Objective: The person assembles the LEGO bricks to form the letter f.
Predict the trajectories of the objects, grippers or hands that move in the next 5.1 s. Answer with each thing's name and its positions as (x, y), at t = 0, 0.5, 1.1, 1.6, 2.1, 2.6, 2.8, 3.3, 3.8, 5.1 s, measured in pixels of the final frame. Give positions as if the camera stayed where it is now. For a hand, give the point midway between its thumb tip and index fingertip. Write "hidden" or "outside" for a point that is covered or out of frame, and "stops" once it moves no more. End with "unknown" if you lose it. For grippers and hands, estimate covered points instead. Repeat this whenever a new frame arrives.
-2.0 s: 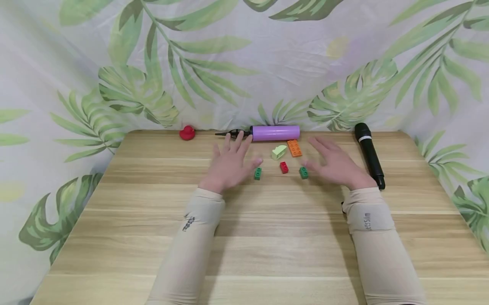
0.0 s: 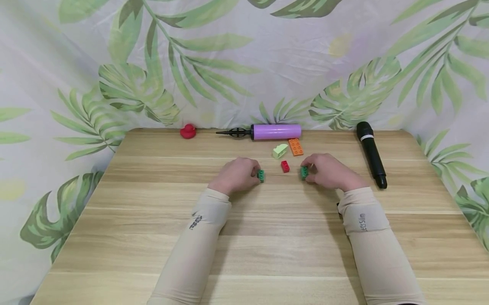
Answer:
small dark green LEGO brick: (261, 175) (269, 178) (272, 182) stops
small dark green LEGO brick: (304, 172) (291, 168) (277, 175) (274, 178) stops
left hand: (250, 176) (258, 179) (262, 182) stops
right hand: (294, 173) (281, 170) (268, 178) (264, 180) (264, 180) (264, 180) (264, 181) (265, 180) (275, 169) (294, 165)

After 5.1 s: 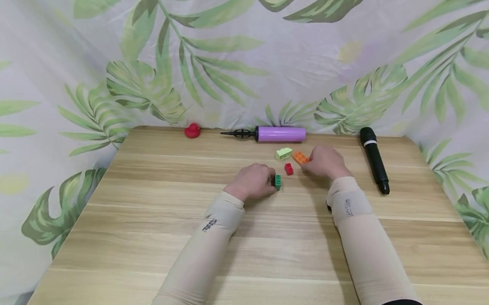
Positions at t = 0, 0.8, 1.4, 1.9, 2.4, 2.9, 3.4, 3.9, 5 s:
flat orange LEGO plate: (301, 158) (286, 175) (283, 174) (282, 176) (282, 177) stops
left hand: (265, 186) (265, 184) (265, 174) (263, 176) stops
right hand: (298, 167) (284, 176) (280, 175) (278, 177) (278, 178) (278, 179) (278, 179) (285, 166) (275, 173)

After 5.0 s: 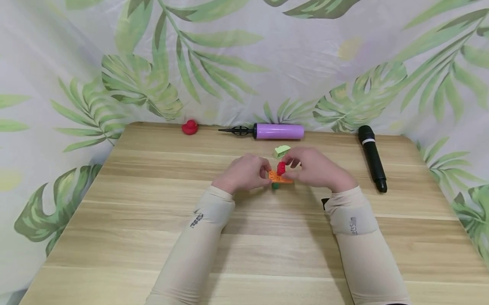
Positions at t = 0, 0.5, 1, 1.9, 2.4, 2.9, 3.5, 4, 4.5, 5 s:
pale lime green LEGO brick: (283, 151) (283, 151) (283, 151) (283, 151) (283, 151) (281, 153) (284, 157) (283, 165) (286, 168) (284, 170)
right hand: (273, 171) (271, 175) (270, 175) (269, 176) (276, 153) (273, 153) (272, 160) (272, 169) stops

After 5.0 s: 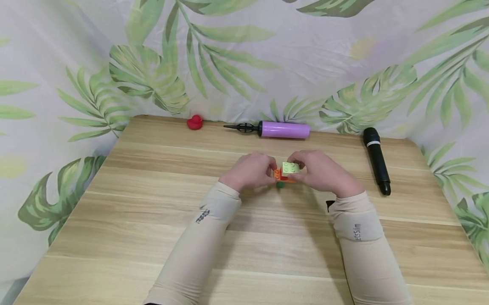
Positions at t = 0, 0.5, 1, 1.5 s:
left hand: (267, 176) (273, 167) (272, 168) (267, 171)

